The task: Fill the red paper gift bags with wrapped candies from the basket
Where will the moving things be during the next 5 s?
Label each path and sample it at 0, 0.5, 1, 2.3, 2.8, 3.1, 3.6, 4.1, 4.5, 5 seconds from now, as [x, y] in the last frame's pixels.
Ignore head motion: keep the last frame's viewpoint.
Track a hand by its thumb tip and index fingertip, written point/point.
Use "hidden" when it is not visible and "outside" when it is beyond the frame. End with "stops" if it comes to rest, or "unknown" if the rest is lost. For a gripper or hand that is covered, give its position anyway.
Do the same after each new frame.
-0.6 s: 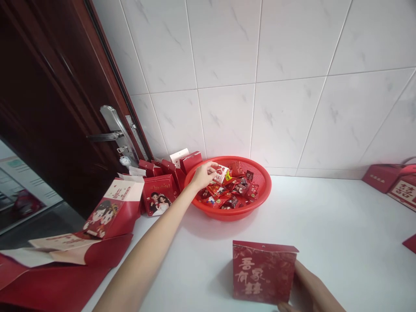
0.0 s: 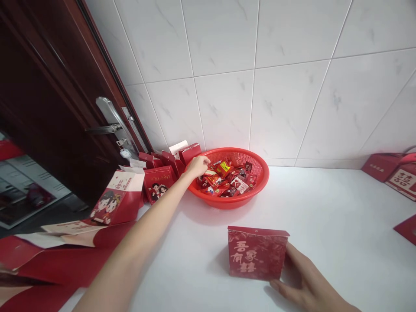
left hand: [202, 168]/[210, 165] [205, 185]/[211, 183] [208, 181]/[214, 180] [236, 178]/[232, 177] [231, 172]/[228, 171] [233, 174]/[228, 174] [232, 173]/[227, 174] [231, 178]/[228, 171] [219, 168]/[219, 166] [207, 189]/[210, 184]
right hand: [272, 275]/[263, 249] [272, 280]/[262, 241] [273, 281]/[262, 240] [226, 172]/[231, 171] [228, 176]/[236, 171] [226, 182]/[233, 175] [227, 186]/[232, 182] [225, 184]/[228, 174] [230, 180]/[229, 172] [226, 177]/[232, 169]

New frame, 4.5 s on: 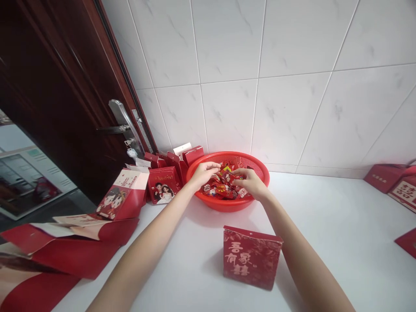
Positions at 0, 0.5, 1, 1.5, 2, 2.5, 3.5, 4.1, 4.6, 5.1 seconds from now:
bunch of dark red wrapped candies: [233, 177] [233, 175] [236, 171] [238, 168] [238, 167] [237, 167] [237, 167] [237, 166] [245, 163] [246, 163]
yellow wrapped candy: [228, 169] [227, 171] [226, 172] [225, 173] [225, 173] [225, 173] [227, 174] [225, 172] [234, 178] [234, 178]
left hand: [220, 171]/[221, 169] [208, 191]/[211, 187] [222, 178]/[221, 179] [222, 193]/[229, 188] [217, 202]/[225, 191] [217, 206]/[221, 203] [226, 178]/[224, 183] [219, 177]/[219, 185] [217, 184]/[227, 176] [221, 180]/[229, 174]
right hand: [231, 183]/[230, 175] [227, 180]/[234, 173] [230, 175]/[234, 170] [234, 171]/[236, 168] [235, 170]/[237, 167] [234, 171]/[236, 167] [234, 171]/[236, 167] [234, 169]/[236, 167] [241, 164]/[243, 163] [243, 164]/[246, 162]

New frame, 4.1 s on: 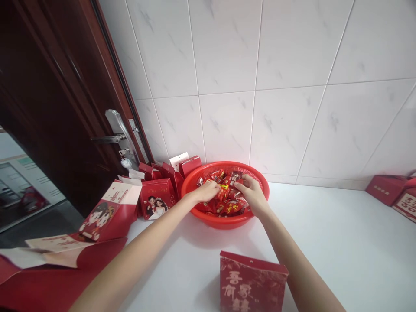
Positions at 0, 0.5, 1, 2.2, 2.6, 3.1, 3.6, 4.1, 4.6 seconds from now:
bunch of dark red wrapped candies: [236, 179] [244, 176] [245, 176] stops
yellow wrapped candy: [224, 186] [234, 195] stops
left hand: [217, 191]/[217, 199] [215, 197]/[225, 189] [220, 193]/[228, 186] [236, 163]/[236, 170] [215, 166]/[216, 169] [215, 168]/[215, 171] [217, 182]/[215, 180] [219, 194]/[219, 188] unknown
right hand: [233, 183]/[235, 181] [240, 177]/[242, 176] stops

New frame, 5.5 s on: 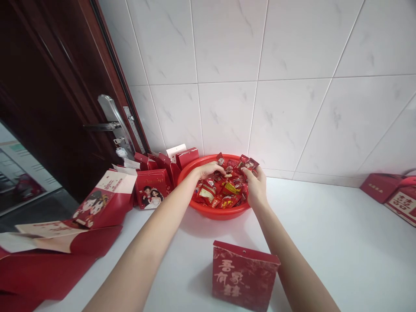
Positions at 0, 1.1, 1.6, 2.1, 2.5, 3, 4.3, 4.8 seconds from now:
bunch of dark red wrapped candies: [248, 165] [249, 164] [256, 163] [255, 164] [255, 164] [254, 163] [262, 165] [258, 164]
left hand: [229, 176]/[224, 171] [220, 190]/[220, 188] [233, 187]/[246, 180] [230, 190]/[237, 187] [227, 175]/[223, 175] [228, 165]/[224, 168] [235, 203]/[240, 204] [228, 208]/[229, 207]
right hand: [243, 167]/[246, 167] [245, 167]/[248, 167] [252, 166]/[256, 165] [251, 166]/[254, 165] [250, 166]/[253, 164] [250, 166]/[253, 164] [260, 167]/[263, 169] [256, 167]/[258, 167]

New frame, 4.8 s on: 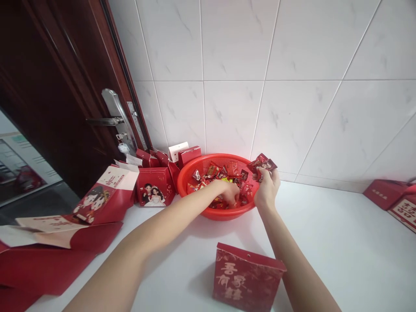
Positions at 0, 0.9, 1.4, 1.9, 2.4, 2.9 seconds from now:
bunch of dark red wrapped candies: [263, 166] [260, 165] [260, 166] [256, 166] [252, 167] [251, 167]
left hand: [229, 208]/[230, 208] [220, 213]/[226, 212] [231, 198]/[235, 195] [234, 177]/[231, 173] [230, 175]/[227, 173] [201, 201]/[207, 183]
right hand: [260, 168]/[262, 168] [257, 168]/[261, 168] [258, 167]/[260, 167] [254, 168]/[254, 170] [249, 169]/[250, 170] [249, 170]/[249, 170]

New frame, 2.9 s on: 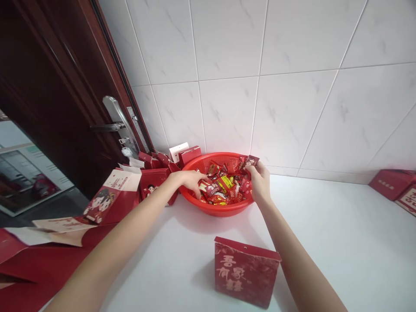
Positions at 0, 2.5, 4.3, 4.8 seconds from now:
left hand: [202, 199]/[208, 182] [234, 176]/[232, 157] [227, 168]/[227, 164] [220, 161]/[216, 161]

